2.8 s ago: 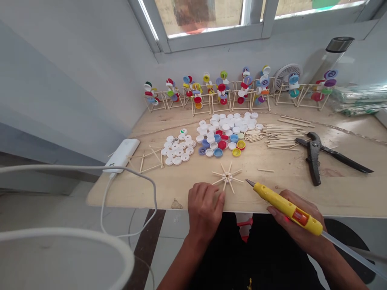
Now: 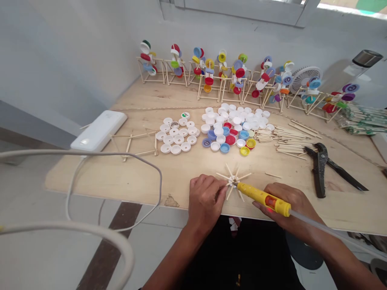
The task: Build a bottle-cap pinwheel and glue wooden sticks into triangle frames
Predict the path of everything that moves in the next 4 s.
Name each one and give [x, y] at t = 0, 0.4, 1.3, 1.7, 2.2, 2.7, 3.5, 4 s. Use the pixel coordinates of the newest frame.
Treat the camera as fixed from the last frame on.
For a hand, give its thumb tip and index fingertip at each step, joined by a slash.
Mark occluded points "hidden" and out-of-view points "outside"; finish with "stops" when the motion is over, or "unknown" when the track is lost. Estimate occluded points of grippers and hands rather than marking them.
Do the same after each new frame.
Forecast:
yellow hot glue gun: [264, 198] [262, 196] [268, 196] [270, 198] [269, 202] [263, 198] [277, 197] [273, 204]
right hand: [257, 204]/[266, 205] [255, 201]/[265, 203] [262, 198]/[271, 201] [264, 201]/[272, 202] [262, 205]/[272, 207] [256, 202]/[268, 205] [262, 201]/[276, 206] [263, 210]/[275, 215]

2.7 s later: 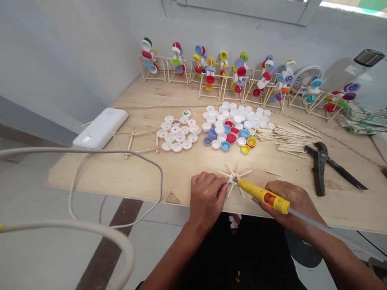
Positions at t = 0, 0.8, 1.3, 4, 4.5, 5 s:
yellow hot glue gun: [264, 196] [277, 194] [272, 200] outside [335, 173] [343, 181]
right hand: [256, 199]/[268, 202] [262, 198]/[277, 204] [264, 207]/[275, 212] [370, 183]/[386, 176] [341, 179]/[341, 175] [353, 190]/[354, 177]

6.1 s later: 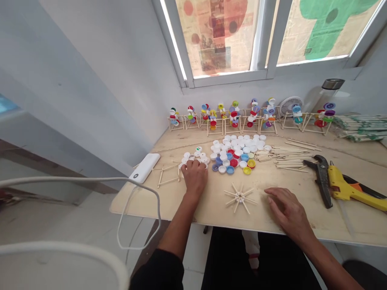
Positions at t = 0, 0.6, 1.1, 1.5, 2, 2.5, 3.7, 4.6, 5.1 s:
wooden stick wheel with white hub: [239, 197] [239, 197] [239, 197] [238, 194] [238, 195] [236, 194] [235, 192] [233, 203] [232, 207]
white bottle cap with a hole: hidden [243, 206] [247, 223] [245, 195] [239, 193] [238, 192] [237, 190] [237, 201] [236, 205]
left hand: [205, 169]/[207, 169] [241, 212]/[245, 215] [243, 226]/[251, 231] [229, 206]/[231, 200] [229, 203]/[232, 201] [230, 203]/[233, 202] [230, 202]/[232, 201] [228, 205]/[233, 201] [232, 210]/[235, 202]
right hand: [269, 200]/[265, 193] [259, 218]/[252, 200] [252, 230]/[244, 216] [249, 200]/[246, 192] [242, 197]/[238, 189] [240, 196]/[237, 188] [240, 194]/[235, 188] [242, 208]/[236, 196] [243, 213]/[235, 200]

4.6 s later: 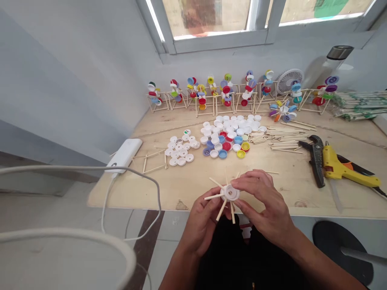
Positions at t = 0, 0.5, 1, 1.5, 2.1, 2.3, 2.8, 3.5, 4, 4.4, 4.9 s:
wooden stick wheel with white hub: [227, 193] [226, 198] [227, 198] [227, 197] [230, 192] [233, 192] [239, 187] [256, 176] [254, 182] [253, 184] [241, 187]
white bottle cap with a hole: [232, 192] [232, 198] [233, 198] [234, 196] [236, 191] [238, 190] [244, 186] hidden hidden hidden [247, 186]
left hand: [221, 196]/[227, 190] [226, 202]/[229, 191] [228, 203]/[227, 190] [227, 202]/[226, 190] [230, 198]/[226, 186] [230, 196]/[228, 186] [211, 188]/[210, 191] [208, 225]/[204, 242] [246, 193]/[244, 176] [250, 190]/[249, 179] [239, 192]/[238, 180]
right hand: [237, 199]/[231, 187] [239, 205]/[230, 193] [238, 202]/[230, 196] [238, 201]/[231, 194] [239, 201]/[237, 185] [242, 198]/[239, 186] [247, 193]/[245, 183] [262, 178]/[256, 172] [260, 181]/[255, 179] [256, 183]/[252, 183] [248, 194]/[247, 184]

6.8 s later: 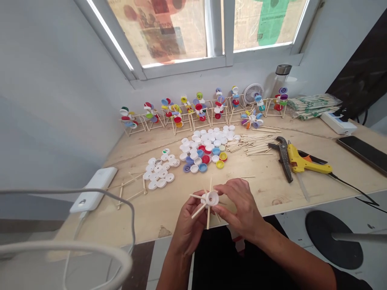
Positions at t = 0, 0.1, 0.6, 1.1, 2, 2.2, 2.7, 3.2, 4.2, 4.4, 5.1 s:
wooden stick wheel with white hub: [208, 200] [206, 198] [201, 197] stops
white bottle cap with a hole: [212, 198] [209, 195] [204, 195] stops
short wooden stick: [248, 177] [248, 177] [248, 176] [256, 161] [255, 160] [255, 160] [255, 160] [255, 160] [255, 160] [255, 160] hidden
small bunch of long wooden sticks: hidden hidden hidden hidden hidden hidden [259, 151] [258, 150] [256, 171] stops
left hand: [208, 204]/[205, 193] [205, 202]/[202, 193] [197, 202]/[196, 191] [195, 204]/[194, 193] [196, 204]/[196, 193] stops
right hand: [217, 205]/[215, 191] [230, 194]/[226, 182] [253, 175]/[252, 178] [260, 158]/[261, 160] [255, 151]/[256, 152] [256, 149]/[255, 150] [258, 150]/[257, 152] [257, 150]/[257, 152] [258, 159]/[257, 160] [261, 150]/[262, 154] [258, 161]/[261, 165]

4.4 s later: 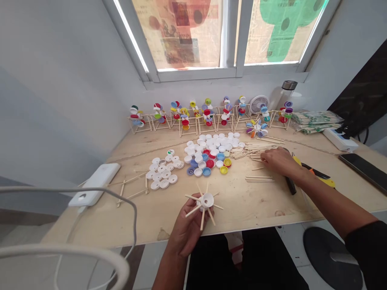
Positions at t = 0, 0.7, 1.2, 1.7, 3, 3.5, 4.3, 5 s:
wooden stick wheel with white hub: [204, 202] [205, 203] [204, 203] [204, 203] [212, 198] [212, 198] [213, 197] [216, 201]
white bottle cap with a hole: [207, 200] [208, 200] [207, 201] [208, 201] [216, 195] [215, 195] [216, 195] [221, 200]
long wooden stick: [259, 177] [259, 177] [259, 177] [259, 177] [261, 176] [261, 177] [260, 177] [237, 201]
left hand: [202, 208]/[201, 197] [203, 208]/[202, 198] [201, 209]/[201, 198] [202, 208]/[201, 196] [209, 201]/[209, 190] [209, 202]/[209, 190] [210, 203]/[210, 192] [214, 205]/[213, 195]
right hand: [264, 159]/[266, 163] [261, 170]/[264, 174] [258, 166]/[260, 170] [248, 154]/[249, 157] [262, 175]/[263, 179] [262, 176]/[265, 182] [263, 177]/[265, 181] [241, 200]/[245, 205]

